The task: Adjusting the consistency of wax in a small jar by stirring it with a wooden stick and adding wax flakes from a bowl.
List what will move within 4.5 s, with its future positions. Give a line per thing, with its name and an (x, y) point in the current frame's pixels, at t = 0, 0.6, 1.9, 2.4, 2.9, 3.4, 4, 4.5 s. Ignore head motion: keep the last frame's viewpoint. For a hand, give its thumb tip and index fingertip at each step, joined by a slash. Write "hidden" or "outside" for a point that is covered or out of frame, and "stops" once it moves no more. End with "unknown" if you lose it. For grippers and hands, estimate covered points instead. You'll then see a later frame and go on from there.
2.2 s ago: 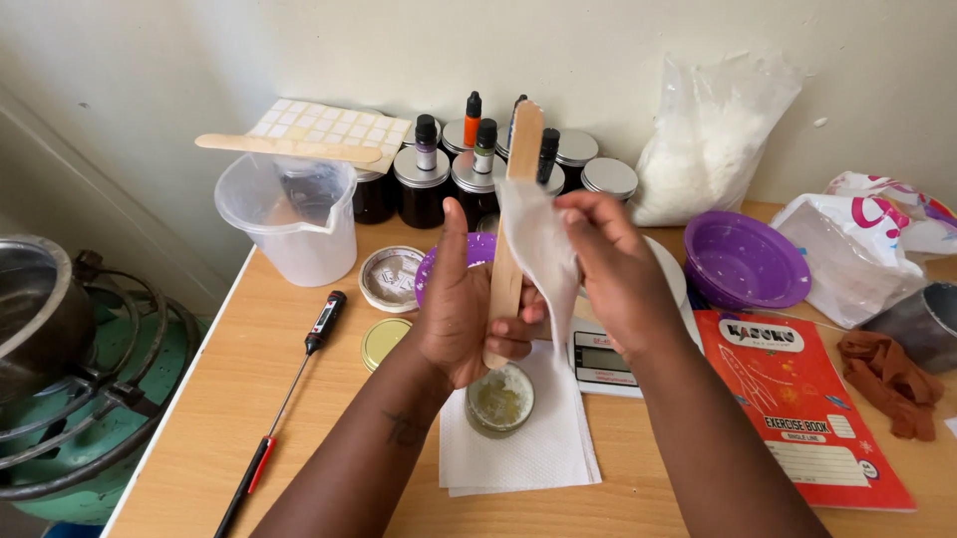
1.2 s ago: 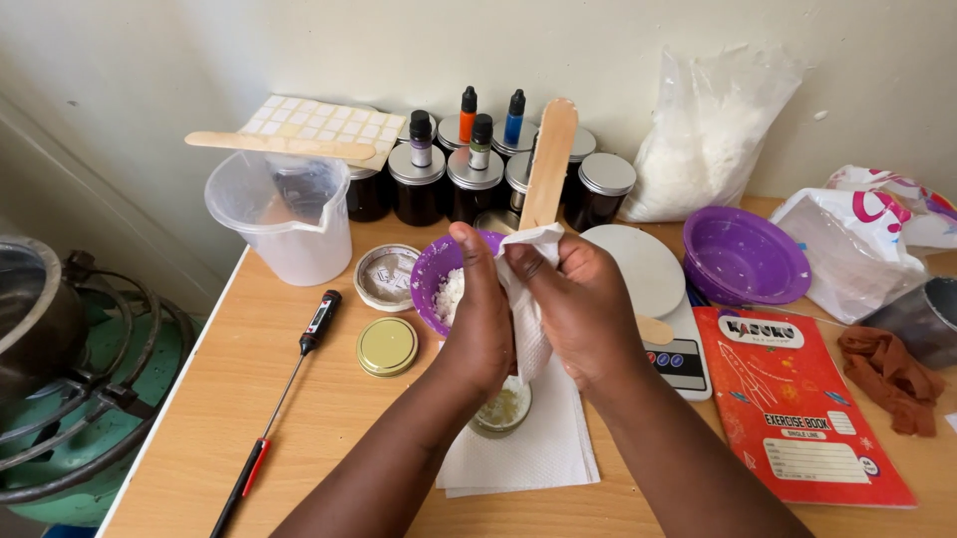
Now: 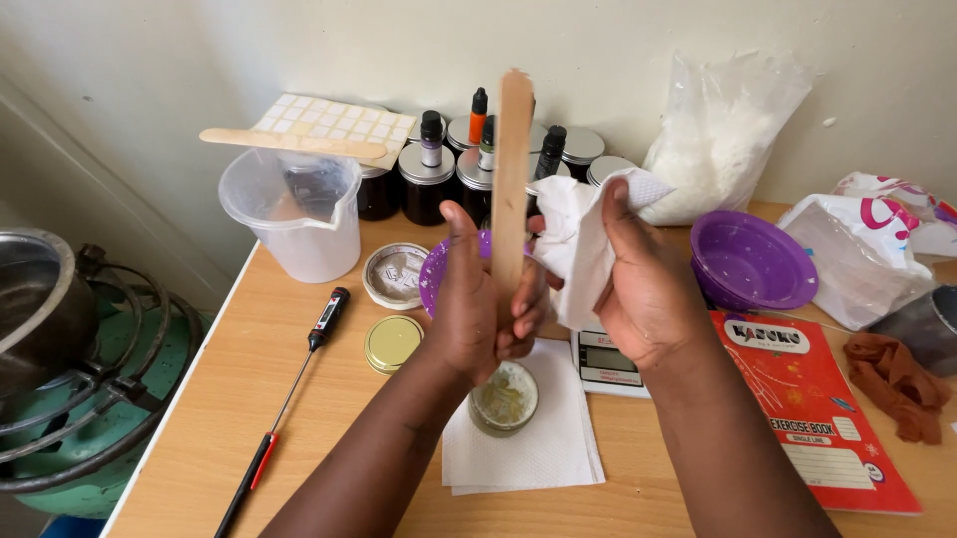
wooden stirring stick: (510, 202) (452, 203) (351, 184) (471, 204) (456, 201) (470, 183) (499, 182) (461, 177)
white paper tissue: (580, 239) (536, 274) (542, 267) (549, 274) (565, 237) (536, 276) (544, 259) (516, 270)
left hand: (436, 206)/(518, 306) (514, 233)/(502, 242) (445, 201)/(424, 209) (542, 266)/(513, 267) (473, 209)/(528, 216) (489, 197)/(492, 144) (535, 220)/(553, 238) (482, 201)/(509, 201)
right hand: (607, 178)/(564, 197) (570, 206)/(550, 193) (601, 257)/(593, 240) (567, 258)/(550, 229) (556, 238)/(541, 196) (535, 235)/(504, 228) (545, 225)/(521, 247) (501, 250)/(502, 289)

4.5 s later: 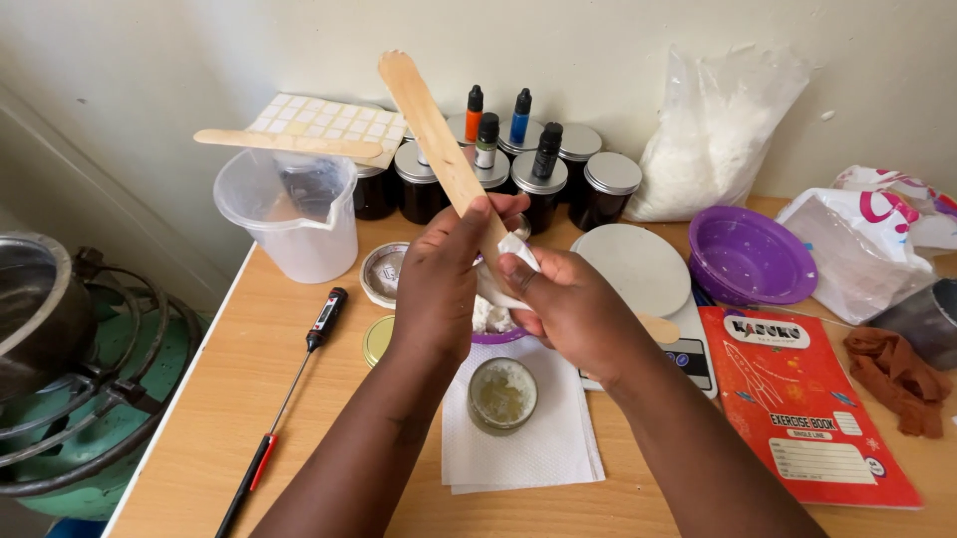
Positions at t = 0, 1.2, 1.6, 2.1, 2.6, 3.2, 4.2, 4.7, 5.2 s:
wooden stirring stick: (456, 176) (478, 199) (536, 240) (637, 261) (590, 297) (566, 319) (570, 319) (563, 356) (561, 349)
white paper tissue: (511, 269) (694, 438) (684, 406) stops
small glass jar of wax: (502, 396) (502, 396) (502, 396) (499, 397) (518, 398) (521, 389) stops
left hand: (478, 200)/(504, 200) (520, 221)/(539, 219) (571, 278)/(569, 309) (510, 460)/(474, 408) (529, 448)/(500, 359) (533, 438)/(516, 358) (530, 435)/(521, 356) (529, 434)/(519, 376) (530, 434)/(510, 394)
right hand: (497, 249)/(499, 288) (651, 410)/(639, 366) (591, 274)/(582, 277) (722, 171)/(682, 180) (652, 232)/(606, 251) (620, 274)/(579, 302) (631, 276)/(586, 304) (584, 358)/(550, 363) (579, 348)/(547, 354)

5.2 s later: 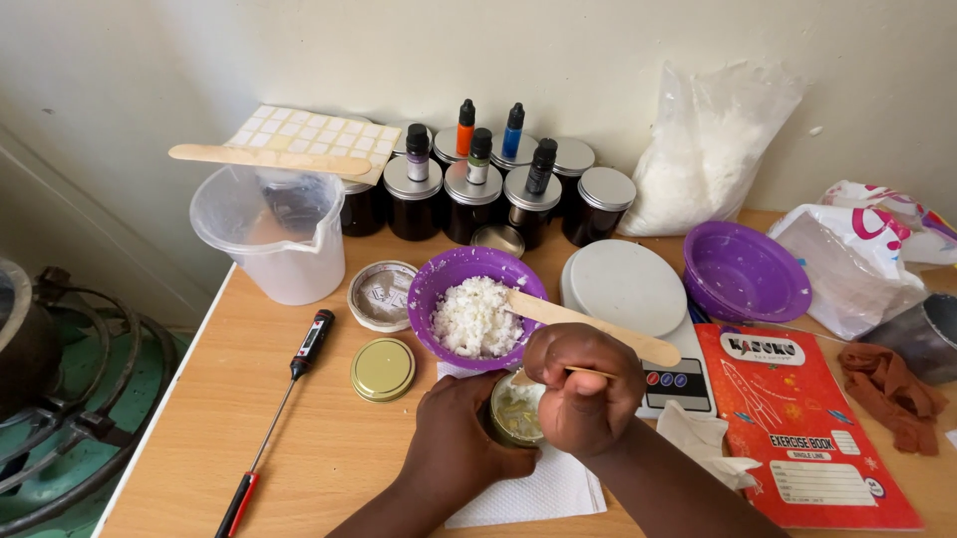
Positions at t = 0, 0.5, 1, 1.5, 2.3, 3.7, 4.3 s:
wooden stirring stick: (568, 378) (541, 349) (544, 356) (569, 345) (561, 429) (555, 338) (539, 352)
left hand: (530, 460)/(509, 417) (528, 460)/(512, 403) (539, 484)/(520, 380) (537, 492)/(512, 371) (524, 466)/(517, 387) (530, 463)/(518, 376) (538, 467)/(514, 399)
right hand: (590, 380)/(551, 381) (568, 309)/(540, 340) (576, 298)/(545, 338) (633, 281)/(585, 319) (567, 445)/(533, 435) (620, 261)/(579, 299) (548, 295)/(523, 332)

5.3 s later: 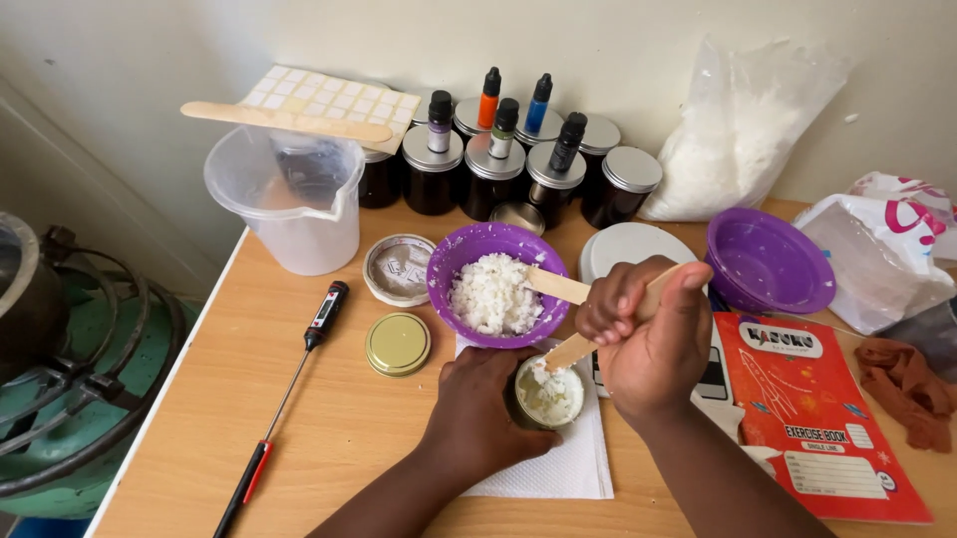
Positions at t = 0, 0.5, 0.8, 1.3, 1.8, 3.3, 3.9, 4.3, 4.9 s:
wooden stirring stick: (613, 320) (626, 377) (607, 418) (600, 397) (605, 336) (584, 432) (598, 344) (592, 339) (593, 337)
left hand: (556, 444)/(537, 352) (548, 443)/(534, 358) (549, 436)/(541, 370) (545, 436)/(537, 378) (548, 438)/(543, 352) (554, 438)/(546, 358) (543, 440)/(543, 357) (547, 435)/(545, 347) (547, 434)/(546, 349)
right hand: (701, 269)/(626, 317) (670, 389)/(602, 395) (625, 454)/(579, 420) (615, 418)/(570, 403) (658, 311)/(600, 344) (592, 464)/(555, 426) (641, 336)/(585, 359) (643, 307)/(589, 342) (638, 307)/(587, 341)

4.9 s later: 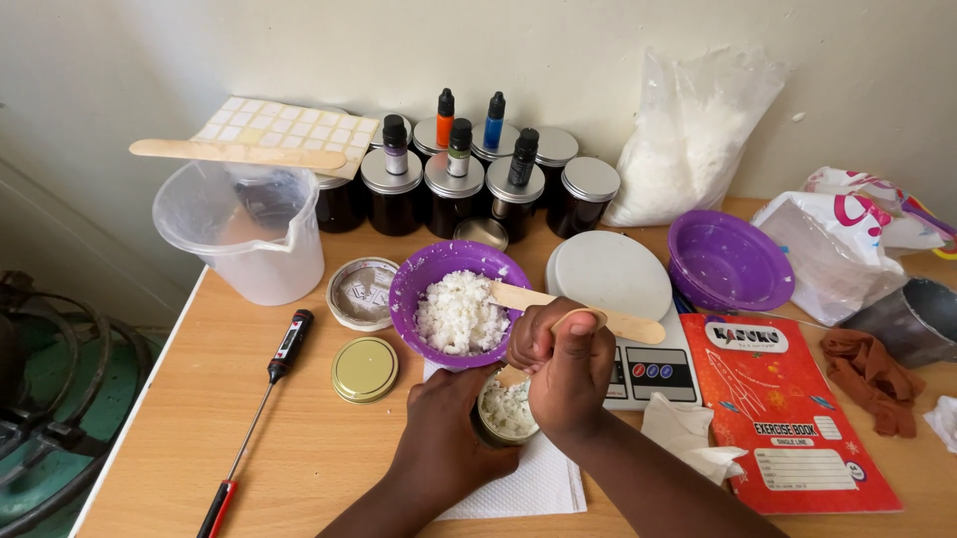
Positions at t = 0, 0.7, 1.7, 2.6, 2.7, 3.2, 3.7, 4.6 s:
wooden stirring stick: (544, 353) (545, 354) (563, 343) (549, 359) (548, 357) (548, 357) (553, 356) (561, 351)
right hand: (583, 322)/(543, 356) (583, 321)/(541, 356) (605, 305)/(555, 348) (575, 339)/(537, 373) (573, 336)/(535, 371) (564, 338)/(530, 372) (562, 339)/(529, 373) (605, 316)/(554, 362)

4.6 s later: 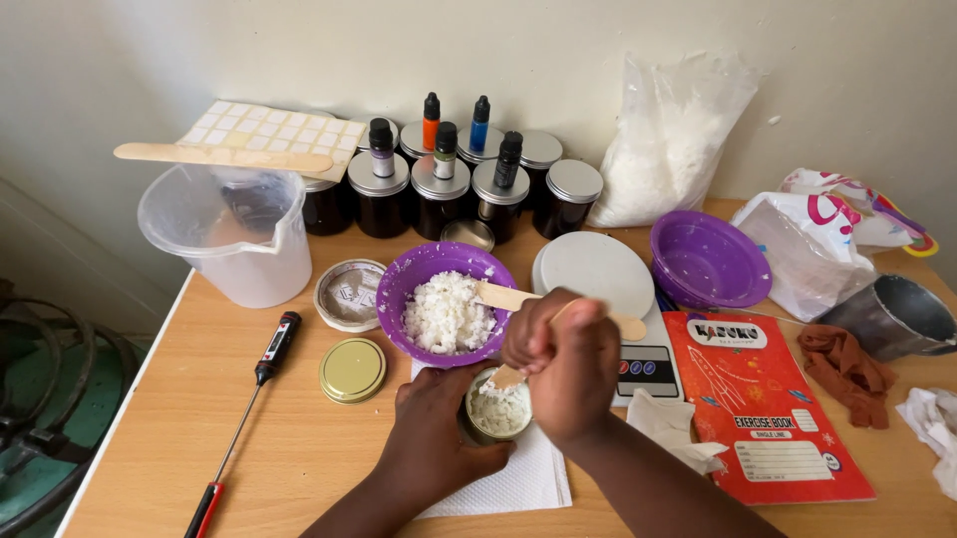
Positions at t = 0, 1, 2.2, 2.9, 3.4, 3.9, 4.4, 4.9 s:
wooden stirring stick: (543, 347) (526, 430) (556, 332) (549, 373) (549, 370) (546, 358) (521, 360) (561, 339)
left hand: (507, 452)/(497, 363) (519, 451)/(497, 385) (516, 463)/(486, 363) (514, 460)/(499, 373) (513, 459)/(500, 374) (514, 459)/(500, 369) (521, 462)/(489, 376) (518, 469)/(489, 368)
right hand: (584, 311)/(537, 357) (518, 450)/(500, 429) (622, 282)/(566, 329) (576, 382)/(535, 388) (571, 378)/(534, 386) (577, 356)/(539, 372) (531, 344)/(516, 383) (612, 308)/(559, 351)

